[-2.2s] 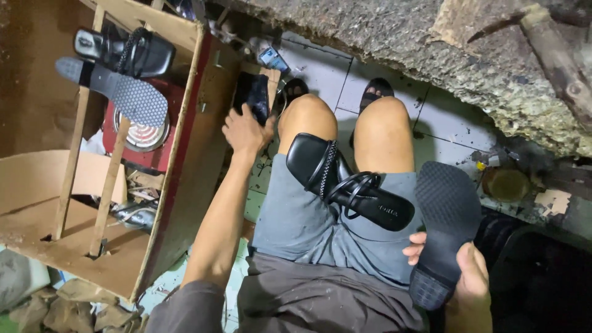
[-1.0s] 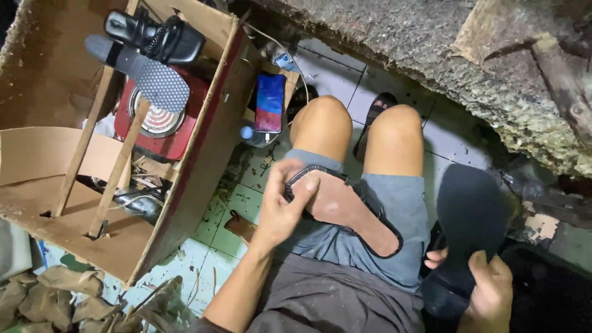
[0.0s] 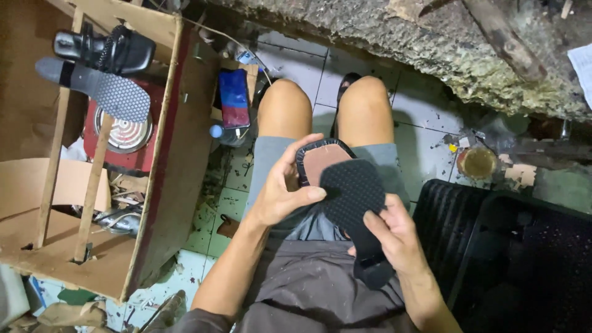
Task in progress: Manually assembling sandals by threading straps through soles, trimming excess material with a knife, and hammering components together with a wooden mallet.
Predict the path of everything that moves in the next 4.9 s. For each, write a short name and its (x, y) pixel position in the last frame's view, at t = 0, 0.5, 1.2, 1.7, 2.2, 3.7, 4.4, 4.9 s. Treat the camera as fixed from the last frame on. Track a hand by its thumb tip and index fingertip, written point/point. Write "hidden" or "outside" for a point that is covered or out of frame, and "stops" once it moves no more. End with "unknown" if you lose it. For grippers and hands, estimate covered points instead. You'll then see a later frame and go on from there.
black strappy sandal upper with insole: (322, 162) (321, 151) (324, 154) (321, 161) hidden (376, 187) (310, 147) (309, 172)
black textured rubber outsole: (359, 217) (350, 209) (350, 212) (349, 217) (339, 217) (345, 205) (330, 201) (319, 204)
left hand: (322, 189)/(320, 137) (329, 174)/(330, 140) (327, 174)/(334, 151) (316, 175)/(328, 159) (307, 181)/(319, 163) (372, 189)/(386, 168) (326, 177)/(322, 151) (279, 176)/(307, 167)
right hand: (367, 217)/(368, 202) (362, 211)/(356, 196) (361, 212)/(361, 198) (361, 218)/(357, 204) (346, 209)/(375, 223) (394, 220)/(408, 169) (322, 194)/(332, 146) (298, 212)/(333, 176)

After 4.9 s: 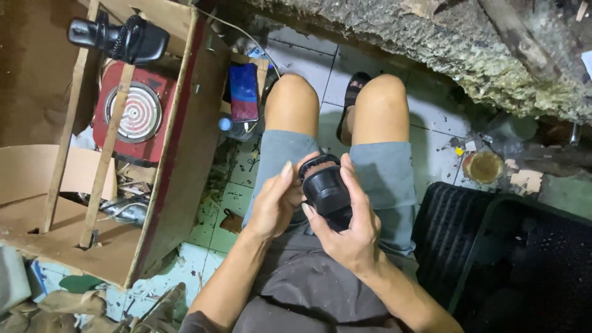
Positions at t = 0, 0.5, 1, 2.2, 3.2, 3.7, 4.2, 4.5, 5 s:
black strappy sandal upper with insole: (317, 166) (316, 166) (320, 168) (347, 125) (328, 127) (327, 130) (332, 145) stops
black textured rubber outsole: (328, 196) (326, 194) (328, 195) (348, 149) (334, 143) (335, 145) (335, 159) stops
left hand: (289, 168)/(317, 160) (297, 170)/(317, 160) (299, 171)/(321, 167) (280, 150)/(268, 120) (307, 167)/(316, 130) (312, 162)/(319, 132) (311, 172)/(316, 148) (306, 157)/(319, 146) (308, 156)/(316, 149)
right hand: (307, 203)/(345, 168) (305, 202)/(340, 167) (308, 201)/(341, 170) (308, 180)/(293, 168) (314, 149)/(329, 139) (314, 145)/(327, 132) (320, 157)/(332, 155) (327, 158)/(330, 154) (326, 155)/(332, 158)

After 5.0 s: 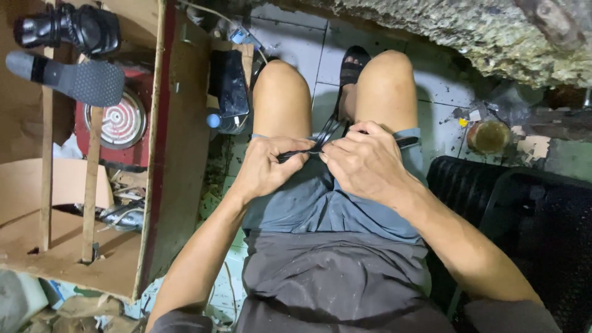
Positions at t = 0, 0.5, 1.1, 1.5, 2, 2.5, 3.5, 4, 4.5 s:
black strappy sandal upper with insole: (331, 139) (329, 140) (325, 141) (324, 141) (329, 144) (334, 143) (346, 144) (360, 145) (366, 150)
black textured rubber outsole: (333, 153) (332, 155) (322, 155) (324, 152) (329, 155) (335, 154) (346, 159) (357, 161) (362, 169)
left hand: (305, 156)/(314, 147) (305, 160)/(312, 145) (296, 171)/(288, 148) (311, 159)/(309, 143) (309, 158)/(310, 144) (309, 156)/(311, 141) (362, 162)/(369, 142) (365, 163)/(373, 157) (367, 174)/(372, 162)
right hand: (325, 154)/(332, 155) (319, 156)/(327, 157) (315, 156)/(324, 143) (317, 153)/(328, 146) (331, 159)/(337, 146) (342, 159)/(349, 148) (381, 159)/(387, 141) (389, 160)/(385, 150) (388, 170)/(385, 157)

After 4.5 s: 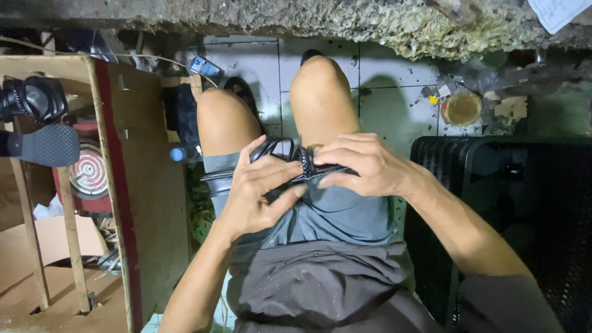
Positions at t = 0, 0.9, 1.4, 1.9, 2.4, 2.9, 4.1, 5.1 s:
black strappy sandal upper with insole: (294, 162) (304, 160) (304, 171) (296, 181) (249, 200) (224, 204) (244, 199) (255, 181)
black textured rubber outsole: (294, 180) (304, 176) (303, 186) (299, 207) (254, 229) (231, 230) (245, 215) (260, 195)
left hand: (302, 184)/(304, 172) (324, 178)/(319, 168) (323, 187)/(316, 179) (313, 196)/(298, 188) (266, 226)/(256, 203) (240, 222)/(226, 206) (230, 214)/(222, 199) (233, 204)/(222, 190)
right hand: (318, 176)/(314, 165) (335, 169)/(333, 169) (329, 189)/(331, 177) (292, 218)/(294, 207) (229, 246)/(231, 232) (203, 251)/(207, 233) (243, 227)/(235, 203) (246, 204)/(242, 176)

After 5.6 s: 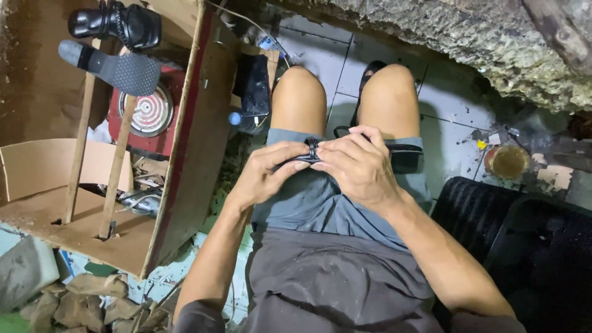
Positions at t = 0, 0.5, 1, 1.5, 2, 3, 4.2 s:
black strappy sandal upper with insole: (333, 148) (319, 151) (333, 147) (342, 137) (338, 135) (344, 165) (362, 219)
black textured rubber outsole: (333, 161) (320, 164) (331, 161) (340, 150) (343, 142) (330, 171) (347, 199)
left hand: (305, 162)/(310, 151) (301, 163)/(311, 157) (303, 163)/(299, 142) (335, 154)/(331, 136) (338, 147)/(332, 140) (340, 183)/(303, 129) (352, 204)/(334, 157)
right hand: (315, 160)/(318, 154) (320, 162)/(317, 160) (333, 169)/(340, 136) (336, 150)/(347, 143) (334, 149)/(345, 129) (340, 199)/(361, 176) (368, 215)/(370, 210)

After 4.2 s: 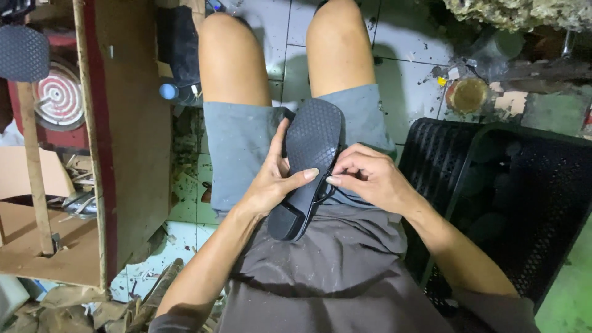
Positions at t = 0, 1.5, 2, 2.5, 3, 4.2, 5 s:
black strappy sandal upper with insole: (326, 185) (327, 146) (275, 96) (274, 113) (279, 92) (290, 73) (286, 81)
black textured rubber outsole: (307, 166) (299, 142) (279, 116) (280, 132) (281, 110) (287, 88) (290, 99)
left hand: (313, 172)/(288, 122) (313, 157)/(260, 99) (282, 118)/(270, 81) (261, 141)/(259, 95) (284, 118)/(269, 101) (276, 93)/(279, 76) (281, 104)/(283, 87)
right hand: (331, 180)/(333, 174) (310, 174)/(320, 152) (292, 150)/(287, 104) (307, 148)/(290, 114) (277, 80)/(298, 85) (297, 84)/(298, 75) (298, 83)/(308, 87)

